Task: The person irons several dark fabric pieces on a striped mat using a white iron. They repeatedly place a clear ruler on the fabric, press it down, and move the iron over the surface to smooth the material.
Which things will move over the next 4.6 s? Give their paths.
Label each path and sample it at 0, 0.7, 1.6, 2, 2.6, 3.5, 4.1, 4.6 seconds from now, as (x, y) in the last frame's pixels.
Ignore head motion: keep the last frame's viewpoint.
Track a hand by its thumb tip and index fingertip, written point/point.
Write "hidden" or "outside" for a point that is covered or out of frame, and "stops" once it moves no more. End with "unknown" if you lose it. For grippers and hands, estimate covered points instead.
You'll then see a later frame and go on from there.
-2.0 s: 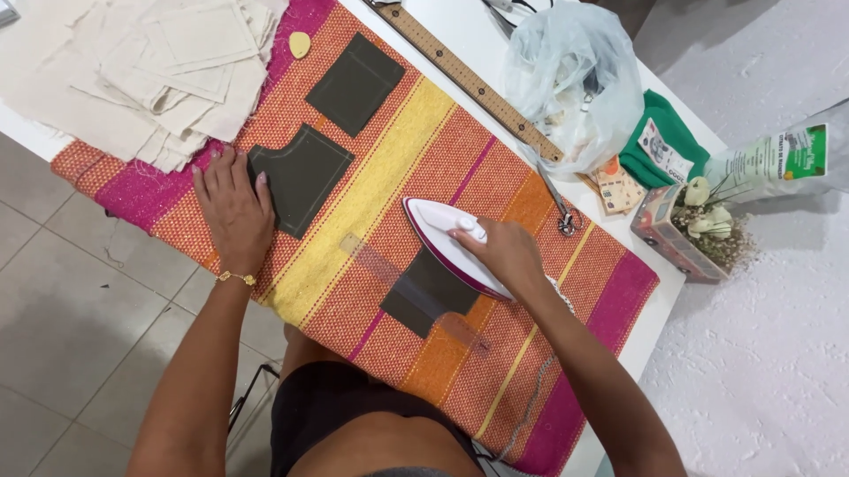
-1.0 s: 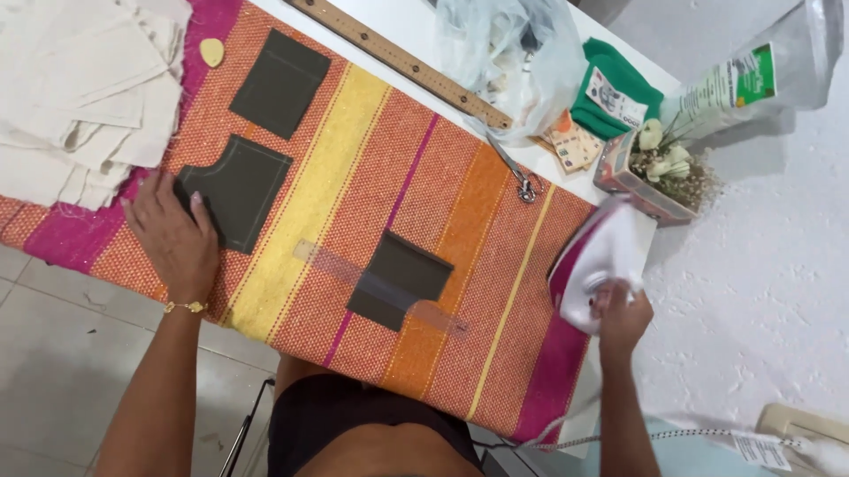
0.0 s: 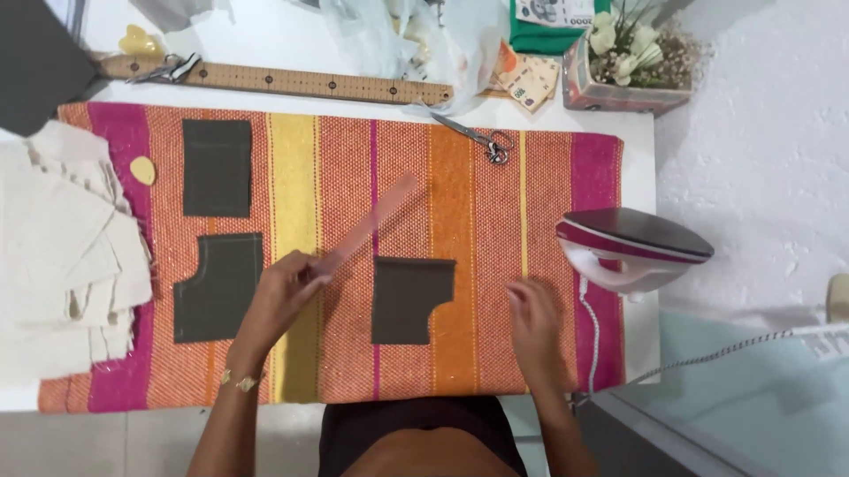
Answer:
clear plastic ruler: (367, 228) (331, 225) (331, 225) (342, 214) (397, 306) stops
dark fabric piece with curved notch: (410, 298) (404, 304) (414, 317) (409, 317) (412, 318) (408, 319) stops
left hand: (333, 285)/(327, 272) (384, 314)/(385, 286) (383, 303)/(380, 283) (325, 251)/(310, 222) (382, 309)/(389, 285) (422, 351)/(421, 309) stops
right hand: (511, 296)/(507, 287) (412, 298)/(417, 285) (444, 303)/(450, 291) (449, 288)/(455, 272) (457, 306)/(451, 290) (436, 299)/(436, 289) (444, 308)/(436, 297) (447, 313)/(440, 299)

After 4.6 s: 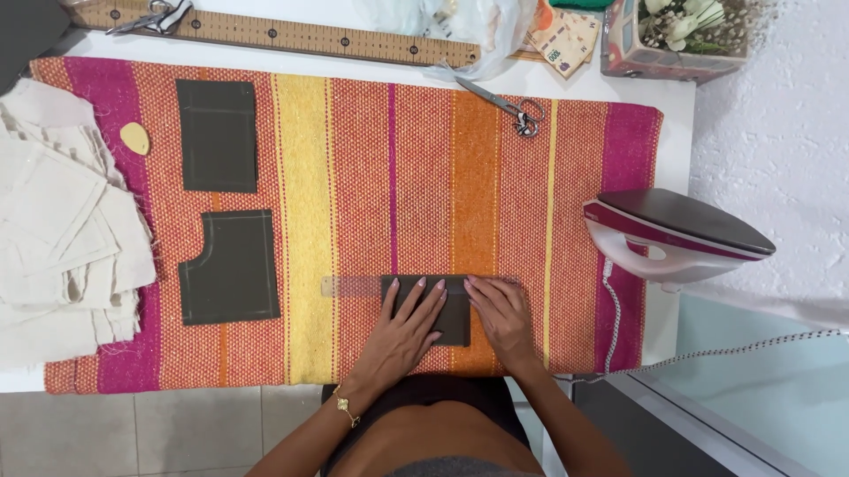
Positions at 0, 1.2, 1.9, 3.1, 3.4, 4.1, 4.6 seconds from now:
white and magenta iron: (675, 236) (675, 236) (615, 240) (514, 278) (525, 260) (493, 262) (478, 258)
right hand: (471, 298)/(465, 284) (579, 288)/(583, 279) (624, 273)/(637, 274) (524, 300)/(539, 276) (538, 284)/(549, 262) (508, 285)/(519, 260) (495, 279)/(505, 256)

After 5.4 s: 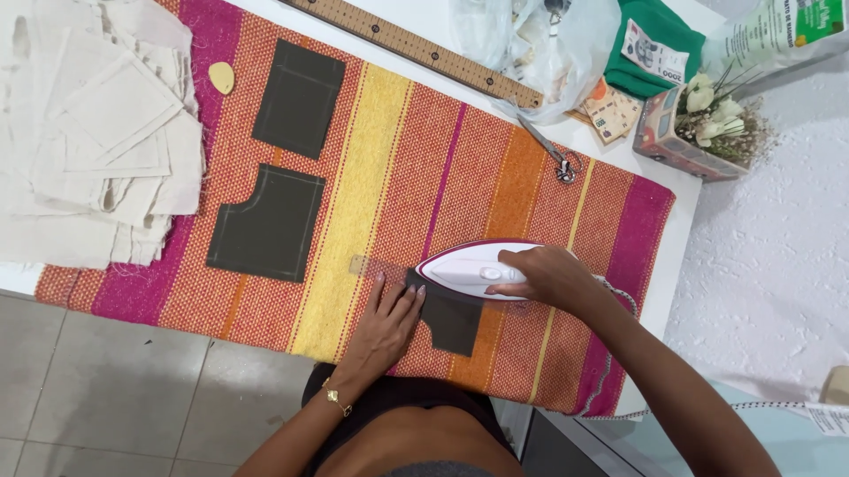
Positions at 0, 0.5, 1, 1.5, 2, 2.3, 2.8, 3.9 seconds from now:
white and magenta iron: (483, 270) (473, 268) (474, 274) (477, 278) (479, 280) (478, 279) (463, 272) (455, 268)
clear plastic ruler: (438, 284) (439, 287) (441, 289) (447, 301) stops
left hand: (414, 316)/(425, 293) (412, 318)/(426, 293) (415, 320)/(425, 296) (390, 298)/(394, 280) (399, 303)/(406, 290) stops
right hand: (495, 291)/(506, 271) (483, 287)/(494, 267) (484, 291)/(496, 269) (480, 289)/(495, 264) (480, 290)/(496, 267) (479, 289)/(495, 265) (462, 282)/(477, 257) (459, 279)/(474, 257)

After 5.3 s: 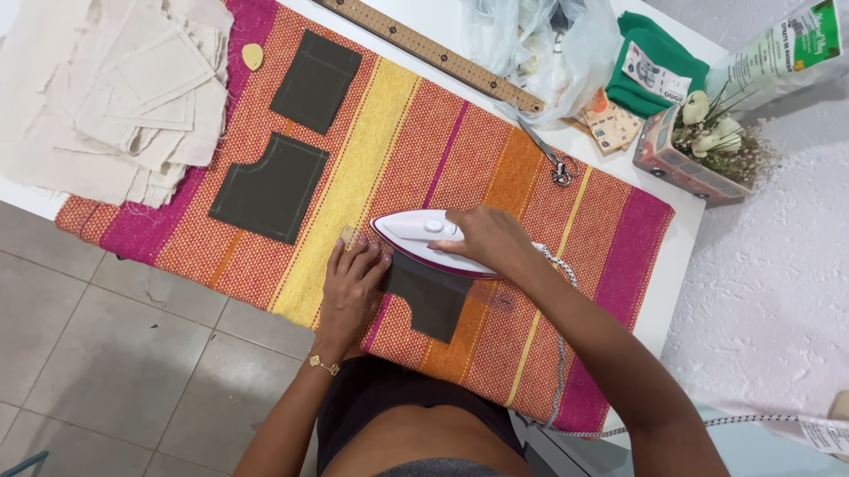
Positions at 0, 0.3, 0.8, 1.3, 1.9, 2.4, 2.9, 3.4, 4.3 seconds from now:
white and magenta iron: (434, 241) (449, 215) (480, 254) (481, 255) (483, 258) (498, 256) (488, 263) (473, 256) (527, 233)
right hand: (433, 248)/(452, 230) (449, 229)/(469, 214) (487, 273)/(503, 254) (488, 270)/(505, 256) (488, 272)/(506, 258) (505, 269)/(524, 258) (492, 278)/(511, 265) (479, 271)/(497, 257) (523, 233)/(546, 228)

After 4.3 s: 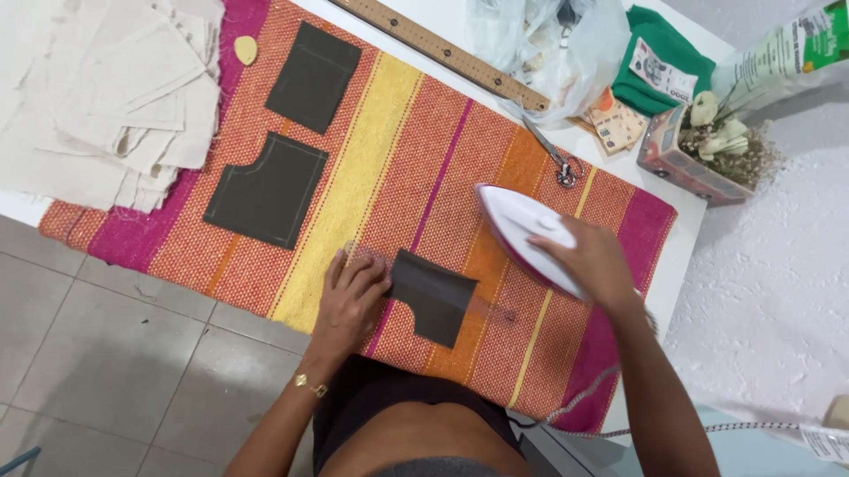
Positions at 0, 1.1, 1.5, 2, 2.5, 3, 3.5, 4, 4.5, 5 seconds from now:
white and magenta iron: (535, 240) (596, 253) (596, 253) (596, 253) (534, 305) (524, 306) (515, 296) (503, 286) (477, 273) (457, 269)
clear plastic ruler: (430, 284) (419, 206) stops
left hand: (382, 290)/(395, 281) (446, 299)/(460, 275) (456, 309)/(467, 281) (457, 309)/(470, 281) (454, 310)/(468, 283) (448, 305)/(456, 281) (444, 301)/(448, 275) (419, 289)/(426, 259) (406, 285)/(404, 256) (331, 313)/(324, 284)
right hand: (530, 240)/(553, 233) (477, 289)/(475, 281) (480, 293)/(474, 282) (595, 249)/(627, 241) (534, 331)/(553, 323) (523, 327)/(542, 324) (517, 318)/(534, 313) (504, 307)/(522, 301) (479, 293)/(496, 282) (456, 282)/(478, 261)

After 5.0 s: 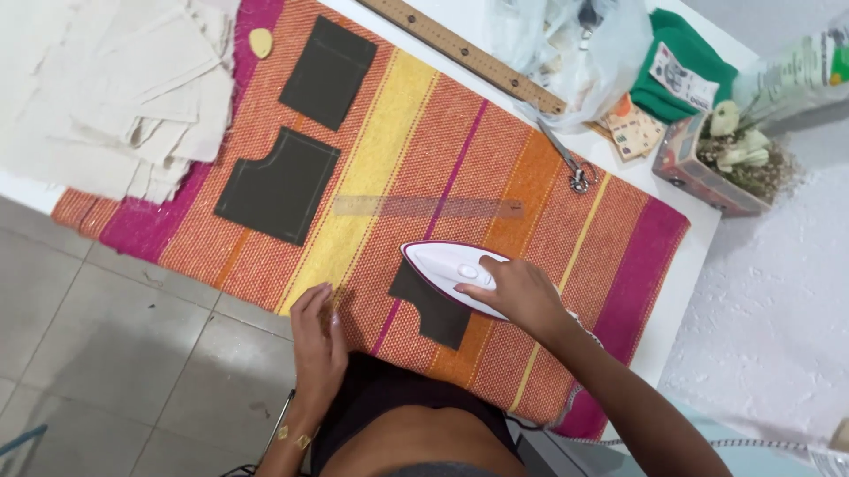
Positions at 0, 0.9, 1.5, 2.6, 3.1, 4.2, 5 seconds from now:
left hand: (334, 315)/(328, 286) (149, 170)/(107, 134) (138, 156)/(111, 127) stops

